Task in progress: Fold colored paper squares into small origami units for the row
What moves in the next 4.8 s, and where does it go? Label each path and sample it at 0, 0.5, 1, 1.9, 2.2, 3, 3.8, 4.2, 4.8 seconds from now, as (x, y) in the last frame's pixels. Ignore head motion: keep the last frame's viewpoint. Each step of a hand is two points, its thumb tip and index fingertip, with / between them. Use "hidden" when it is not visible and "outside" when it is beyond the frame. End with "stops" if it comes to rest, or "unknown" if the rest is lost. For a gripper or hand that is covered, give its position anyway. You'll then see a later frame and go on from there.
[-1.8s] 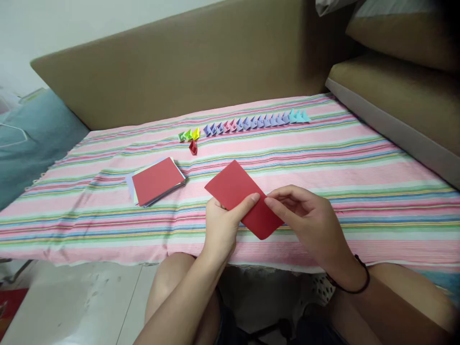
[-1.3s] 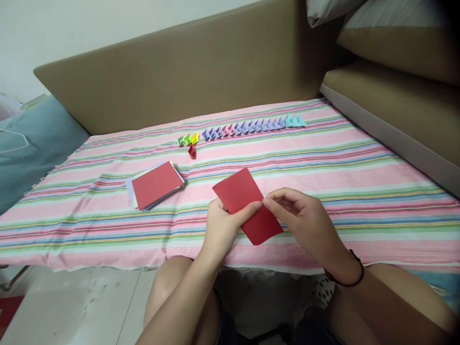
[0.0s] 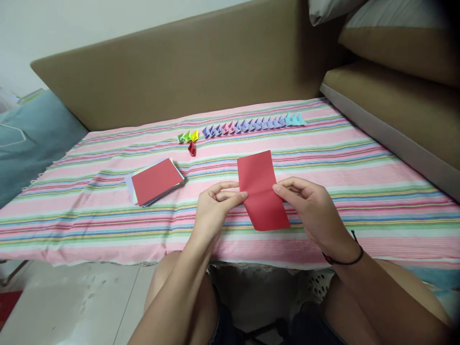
red paper sheet: (262, 191) (260, 190) (255, 197) (258, 191) (264, 186) (251, 195) (260, 192) (257, 192) (262, 191)
left hand: (248, 193)/(239, 185) (247, 192)/(234, 180) (258, 196)/(244, 179) (253, 195)/(240, 178) (242, 188)/(236, 180) (255, 195)/(258, 193) (243, 197)/(243, 199) (239, 196)/(240, 196) (250, 189)/(256, 193)
right hand: (275, 185)/(274, 192) (273, 186)/(272, 193) (267, 193)/(268, 201) (272, 187)/(271, 194) (278, 183)/(277, 188) (266, 193)/(265, 198) (275, 186)/(274, 192) (270, 188)/(270, 193) (273, 185)/(271, 190)

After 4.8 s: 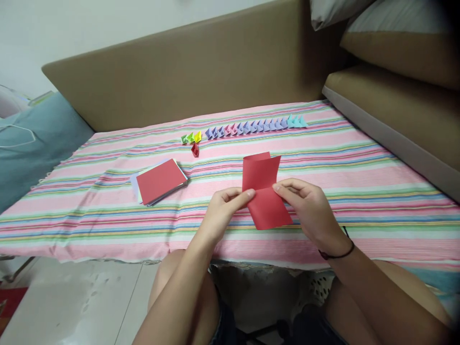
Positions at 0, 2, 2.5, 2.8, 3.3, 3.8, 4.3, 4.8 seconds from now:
red paper sheet: (264, 191) (262, 189) (262, 187) (261, 188) (257, 199) (247, 212) (248, 215) (248, 216)
right hand: (274, 185)/(273, 190) (275, 183)/(274, 188) (276, 182)/(275, 187) (275, 181)/(274, 187) (270, 190)/(269, 197) (262, 206)/(260, 210) (261, 208)/(260, 213) (258, 207)/(259, 213)

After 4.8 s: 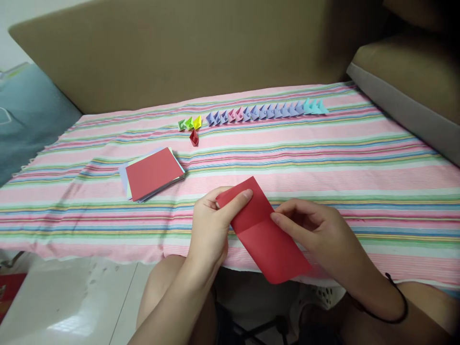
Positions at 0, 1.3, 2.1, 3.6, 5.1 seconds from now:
red paper sheet: (259, 227) (259, 227) (274, 245) (281, 239) (285, 236)
left hand: (251, 191)/(246, 196) (256, 192)/(249, 201) (277, 205)/(269, 213) (254, 192)/(257, 198) (268, 201)/(266, 210)
right hand: (272, 215)/(272, 221) (273, 210)/(268, 206) (281, 201)/(279, 205) (292, 194)/(287, 197) (294, 190)/(290, 192)

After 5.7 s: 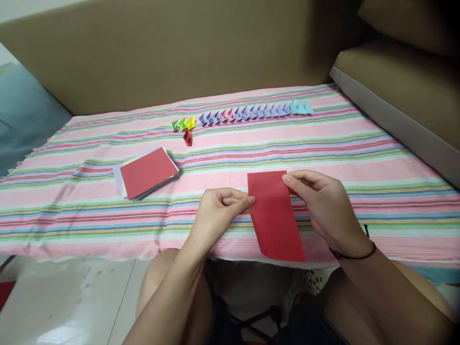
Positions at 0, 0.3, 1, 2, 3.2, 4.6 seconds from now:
red paper sheet: (274, 214) (277, 213) (273, 208) (266, 196) (260, 207) (271, 168)
left hand: (258, 199)/(253, 202) (261, 200)/(254, 196) (263, 205)/(259, 197) (255, 191)/(257, 196) (233, 179)/(236, 183) (278, 199)/(268, 191)
right hand: (283, 178)/(281, 181) (286, 176)/(284, 179) (285, 175)/(282, 180) (274, 189)/(272, 197) (266, 198)/(267, 208) (283, 173)/(281, 188)

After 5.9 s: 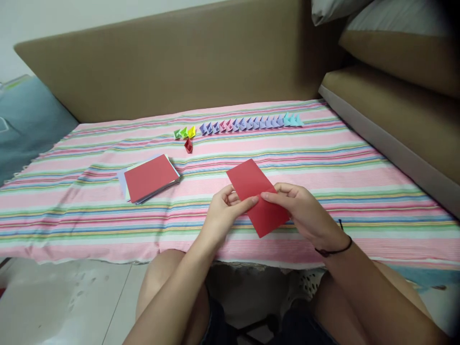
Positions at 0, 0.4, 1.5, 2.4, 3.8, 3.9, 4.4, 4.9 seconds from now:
red paper sheet: (257, 196) (253, 199) (247, 208) (263, 195) (267, 218) (267, 218) (269, 220) (268, 229)
left hand: (258, 197)/(251, 187) (255, 200)/(249, 194) (230, 181)/(236, 179) (259, 200)/(252, 199) (263, 215)/(262, 213) (264, 215)/(263, 213) (263, 212)/(261, 198) (261, 221)/(272, 199)
right hand: (264, 193)/(269, 201) (262, 196)/(262, 199) (256, 205)/(256, 206) (264, 191)/(261, 185) (278, 189)/(276, 186) (278, 188)/(277, 185) (279, 186)/(278, 180) (275, 191)/(274, 181)

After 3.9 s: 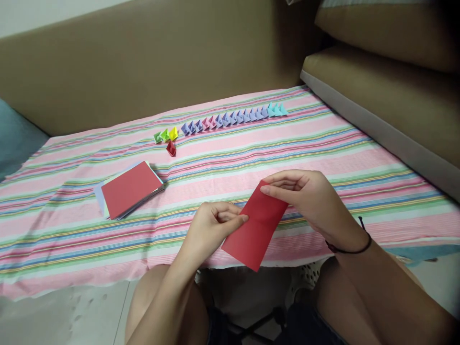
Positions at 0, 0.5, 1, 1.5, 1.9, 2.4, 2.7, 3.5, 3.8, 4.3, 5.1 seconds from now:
red paper sheet: (256, 222) (258, 224) (258, 234) (250, 218) (248, 216) (249, 217) (249, 216) (250, 214) (248, 213) (247, 212) (244, 207)
left hand: (253, 219)/(252, 216) (251, 216)/(248, 200) (250, 225)/(260, 201) (243, 213)/(245, 188) (240, 211)/(241, 186) (241, 210)/(241, 186) (241, 211)/(240, 186) (242, 209)/(239, 185) (241, 210)/(238, 184) (239, 209)/(235, 183) (235, 206)/(229, 179)
right hand: (264, 188)/(264, 184) (265, 186)/(264, 178) (260, 192)/(259, 180) (259, 191)/(258, 186) (268, 182)/(268, 182) (268, 179)/(269, 169) (268, 177)/(266, 165) (264, 179)/(261, 192) (262, 181)/(261, 195) (256, 188)/(258, 204) (248, 203)/(250, 209)

